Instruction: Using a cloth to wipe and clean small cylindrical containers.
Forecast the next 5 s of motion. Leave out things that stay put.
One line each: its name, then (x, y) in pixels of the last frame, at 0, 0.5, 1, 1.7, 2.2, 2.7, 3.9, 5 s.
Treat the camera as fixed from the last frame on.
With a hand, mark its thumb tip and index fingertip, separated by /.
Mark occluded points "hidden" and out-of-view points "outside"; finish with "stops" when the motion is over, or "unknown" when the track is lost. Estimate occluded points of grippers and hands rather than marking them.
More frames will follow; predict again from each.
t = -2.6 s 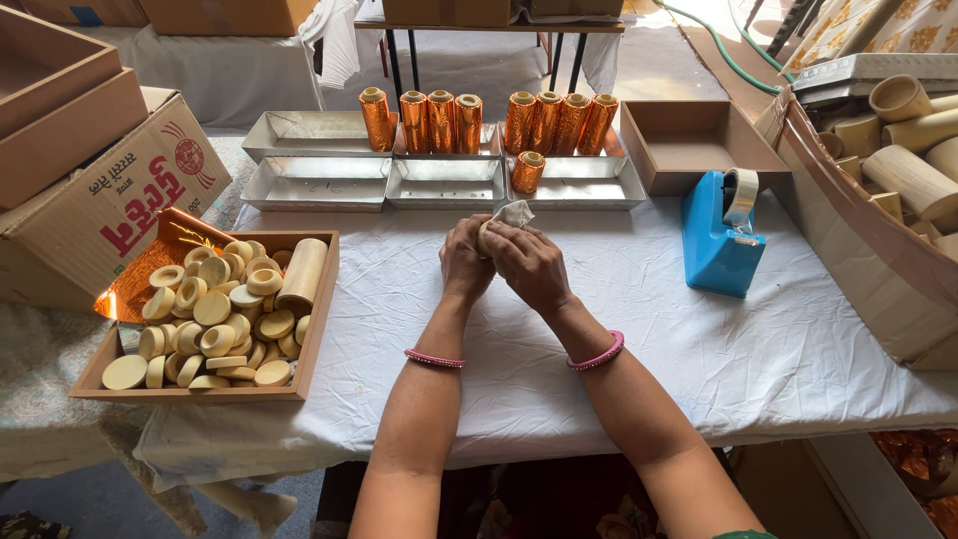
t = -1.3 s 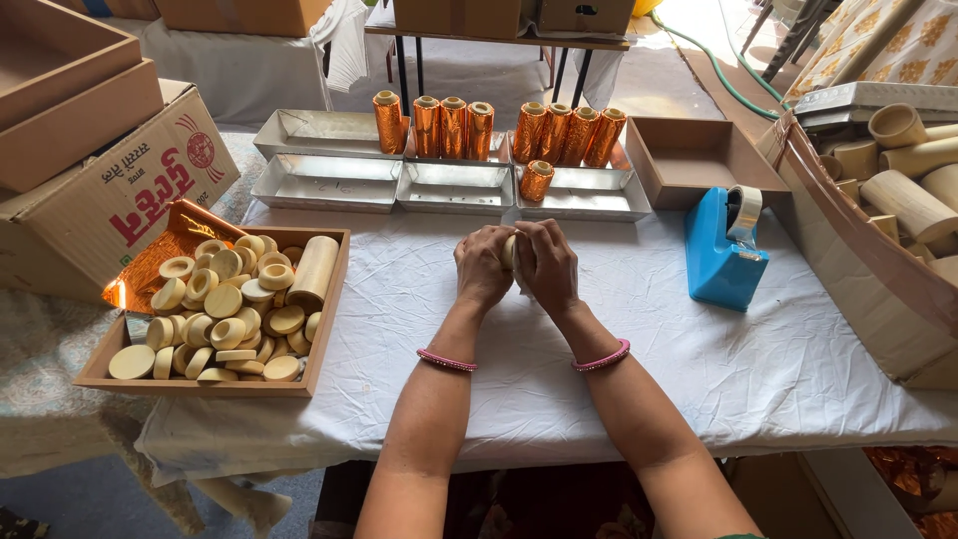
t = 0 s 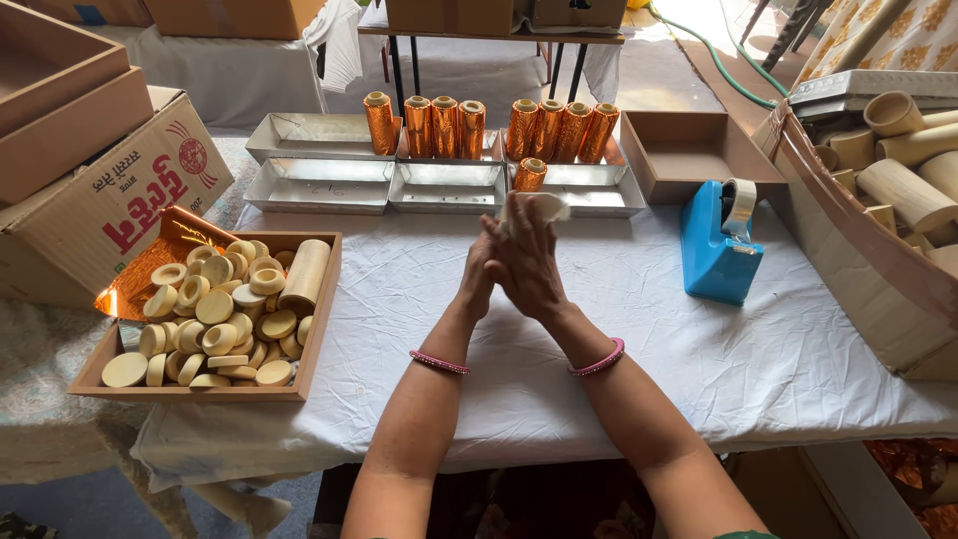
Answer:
pale bamboo cylindrical container: hidden (466, 219) (462, 221) (456, 222) (476, 241) (524, 270) (462, 241) (505, 237)
white wiping cloth: (542, 210) (485, 230) (523, 222) (486, 222) (496, 249) (539, 229) (492, 281) (525, 232)
left hand: (498, 230)/(520, 223) (452, 226)/(472, 215) (533, 265)/(511, 228) (435, 225)/(471, 214) (454, 223)/(458, 212) (539, 256)/(525, 225) (446, 221)/(442, 225) (509, 234)/(493, 205)
right hand: (492, 260)/(490, 218) (475, 270)/(485, 222) (515, 238)/(520, 223) (455, 294)/(461, 236) (493, 249)/(485, 225) (548, 221)/(535, 224) (490, 266)/(479, 234) (524, 234)/(529, 205)

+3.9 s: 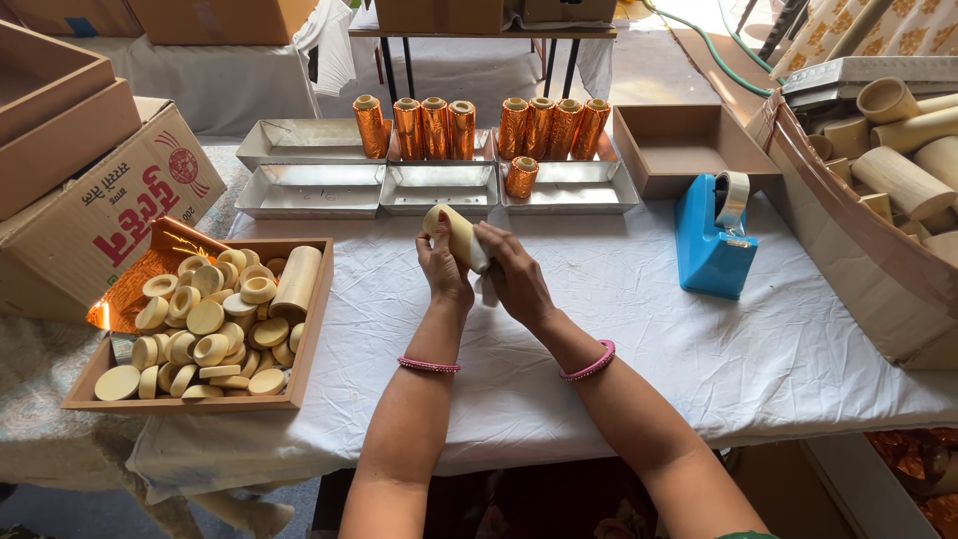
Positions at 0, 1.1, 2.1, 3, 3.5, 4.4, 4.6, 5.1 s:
pale bamboo cylindrical container: (457, 238) (499, 232) (526, 245) (497, 246) (481, 246) (456, 234) (458, 238) (450, 244)
white wiping cloth: (486, 277) (518, 228) (543, 270) (479, 239) (495, 254) (477, 265) (490, 253) (493, 278)
left hand: (440, 218)/(436, 222) (502, 229)/(486, 201) (529, 260)/(522, 217) (474, 228)/(481, 212) (466, 227)/(469, 220) (442, 222)/(443, 228) (445, 221)/(435, 228) (453, 229)/(418, 238)
right hand: (484, 262)/(471, 231) (517, 229)/(522, 200) (553, 211)/(510, 213) (489, 251)/(492, 211) (491, 249)/(503, 205) (476, 262)/(466, 241) (491, 251)/(487, 229) (493, 260)/(485, 257)

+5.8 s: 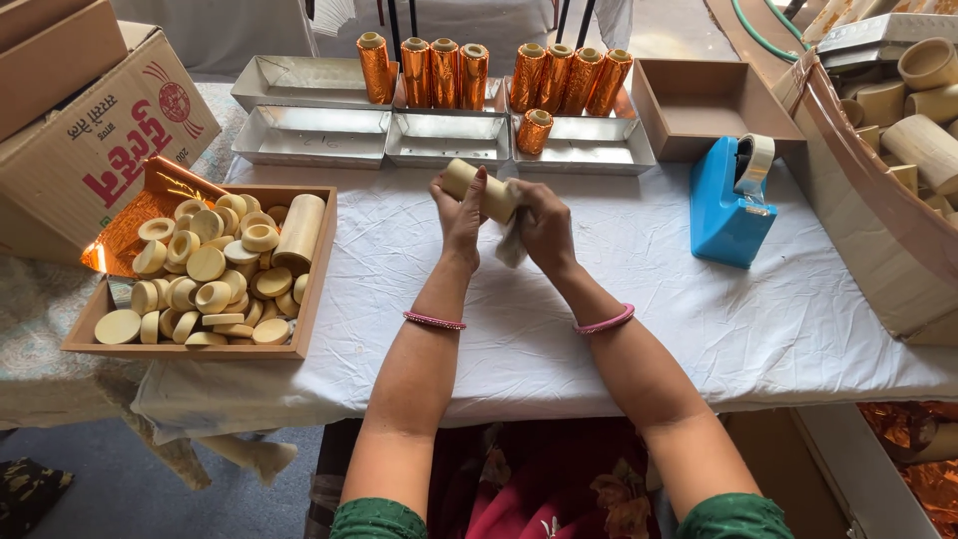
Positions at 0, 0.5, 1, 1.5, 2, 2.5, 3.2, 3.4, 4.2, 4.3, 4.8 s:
pale bamboo cylindrical container: (479, 190) (479, 193) (476, 187) (492, 189) (493, 187) (509, 193) (470, 184) (475, 189) (509, 206) stops
white wiping cloth: (512, 232) (510, 232) (505, 221) (516, 203) (512, 195) (534, 216) (503, 218) (509, 212) (528, 178) (531, 213) (530, 217)
left hand: (481, 176)/(449, 173) (480, 179)/(456, 179) (483, 177)/(469, 171) (501, 202)/(482, 172) (505, 194)/(496, 164) (525, 209)/(516, 164) (455, 172)/(451, 168) (463, 173)/(459, 170) (511, 203)/(506, 176) (521, 217)/(523, 180) (518, 211)/(527, 168)
right hand: (517, 204)/(510, 182) (519, 202)/(507, 180) (512, 206)/(507, 180) (526, 191)/(522, 165) (516, 198)/(511, 167) (541, 178)/(535, 155) (499, 210)/(494, 180) (509, 204)/(503, 177) (510, 195)/(504, 167) (536, 181)/(522, 165) (548, 170)/(529, 159)

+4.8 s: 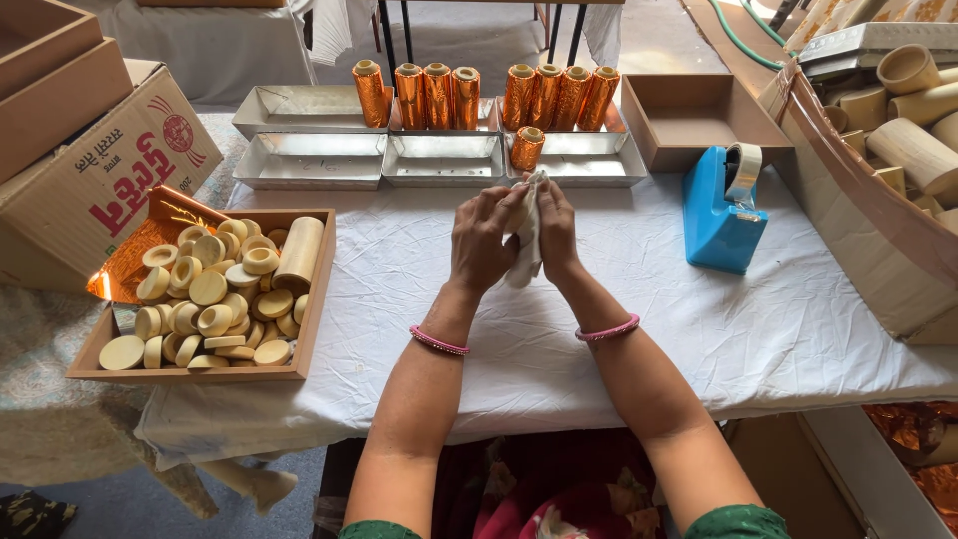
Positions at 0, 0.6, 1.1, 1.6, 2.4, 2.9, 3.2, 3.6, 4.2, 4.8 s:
pale bamboo cylindrical container: (513, 217) (503, 202) (494, 188) (515, 214) hidden hidden (529, 245) hidden hidden hidden
white wiping cloth: (528, 231) (521, 223) (513, 188) (532, 219) (529, 198) (511, 209) (538, 193) (515, 203) (512, 198) (520, 198)
left hand: (517, 226)/(523, 184) (511, 205)/(519, 193) (481, 202)/(503, 195) (534, 231)/(511, 194) (494, 202)/(522, 191) (472, 203)/(496, 194) (531, 210)/(533, 203) (477, 198)/(508, 192) (470, 204)/(505, 193) (505, 209)/(524, 202)
right hand: (544, 185)/(526, 175) (533, 197)/(528, 175) (486, 229)/(479, 202) (542, 187)/(521, 180) (499, 221)/(492, 188) (485, 230)/(482, 194) (553, 190)/(539, 176) (478, 230)/(470, 198) (468, 243)/(457, 206) (469, 252)/(464, 213)

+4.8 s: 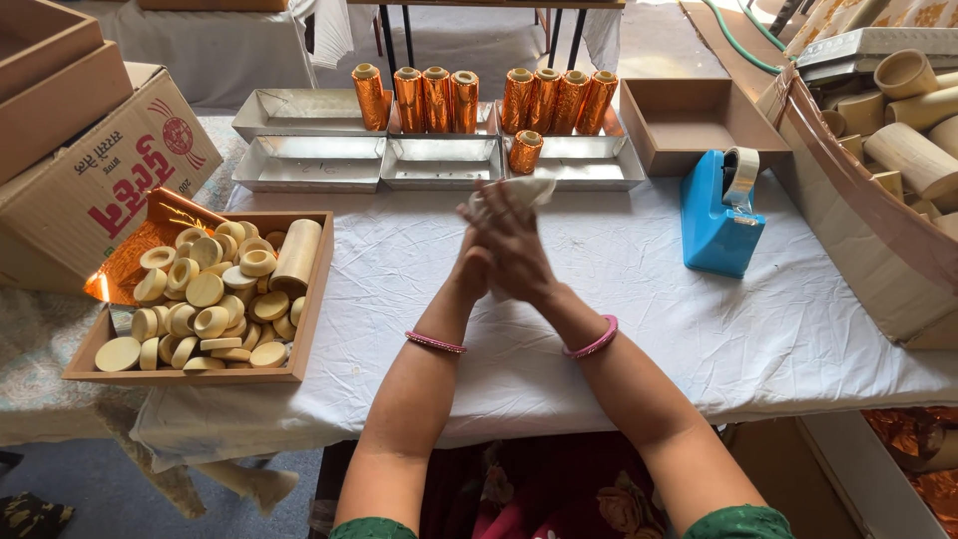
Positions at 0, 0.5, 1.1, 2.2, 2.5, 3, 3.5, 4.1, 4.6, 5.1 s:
pale bamboo cylindrical container: hidden (525, 227) (520, 234) (515, 237) (464, 201) (517, 241) (528, 237) (447, 207) (474, 211) (466, 204)
white wiping cloth: (518, 198) (568, 180) (553, 178) (535, 180) (491, 205) (537, 217) (544, 238) (471, 241) (507, 239) (519, 195)
left hand: (503, 209)/(522, 202) (509, 204)/(525, 198) (514, 206)/(527, 200) (510, 205)/(523, 207) (445, 199)/(461, 193) (522, 210)/(527, 214) (537, 243)/(530, 211) (420, 185)/(427, 184) (469, 190)/(453, 190) (465, 184)/(458, 197)
right hand: (467, 252)/(462, 213) (533, 194)/(535, 176) (545, 196)/(540, 176) (519, 204)/(531, 164) (474, 243)/(474, 204) (546, 192)/(536, 182) (537, 189)/(514, 197) (470, 242)/(462, 203) (512, 212)/(505, 189) (479, 228)/(476, 188)

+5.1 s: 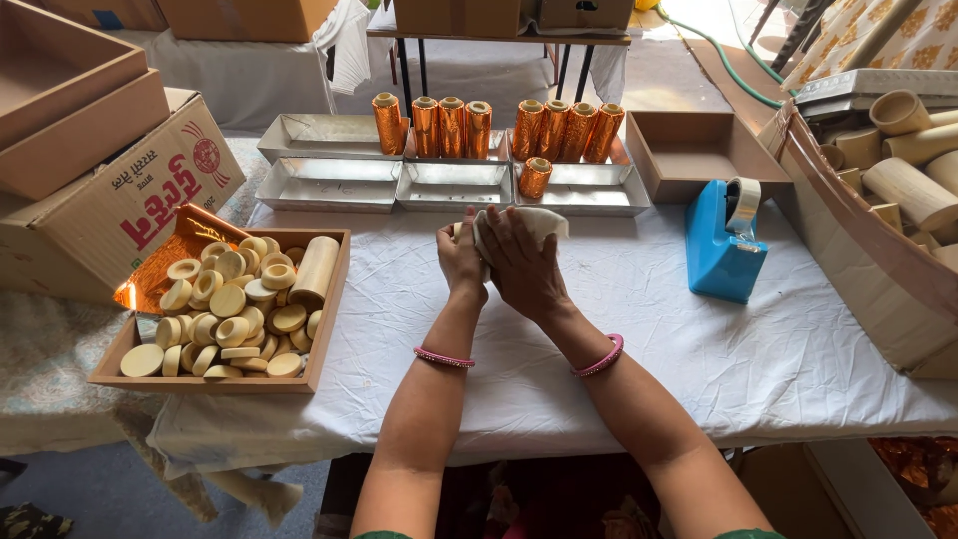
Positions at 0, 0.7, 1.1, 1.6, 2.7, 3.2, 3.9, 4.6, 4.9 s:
pale bamboo cylindrical container: (476, 234) (484, 234) (524, 265) (490, 225) hidden (517, 246) (491, 234) (504, 249) (505, 270)
white wiping cloth: (527, 226) (525, 247) (534, 236) (495, 257) (518, 236) (534, 231) (516, 249) (523, 232) (538, 220)
left hand: (475, 215)/(467, 226) (491, 219)/(478, 220) (545, 268)/(512, 222) (473, 222)/(477, 208) (536, 267)/(521, 246) (535, 265)/(516, 231) (476, 217)/(476, 206) (486, 228)/(499, 224) (498, 229)/(513, 228)
right hand: (488, 256)/(487, 219) (522, 235)/(517, 221) (544, 223)/(544, 212) (490, 258)/(482, 228) (506, 244)/(510, 226) (534, 221)/(535, 199) (521, 232)/(517, 205) (518, 236)/(519, 203) (505, 244)/(498, 216)

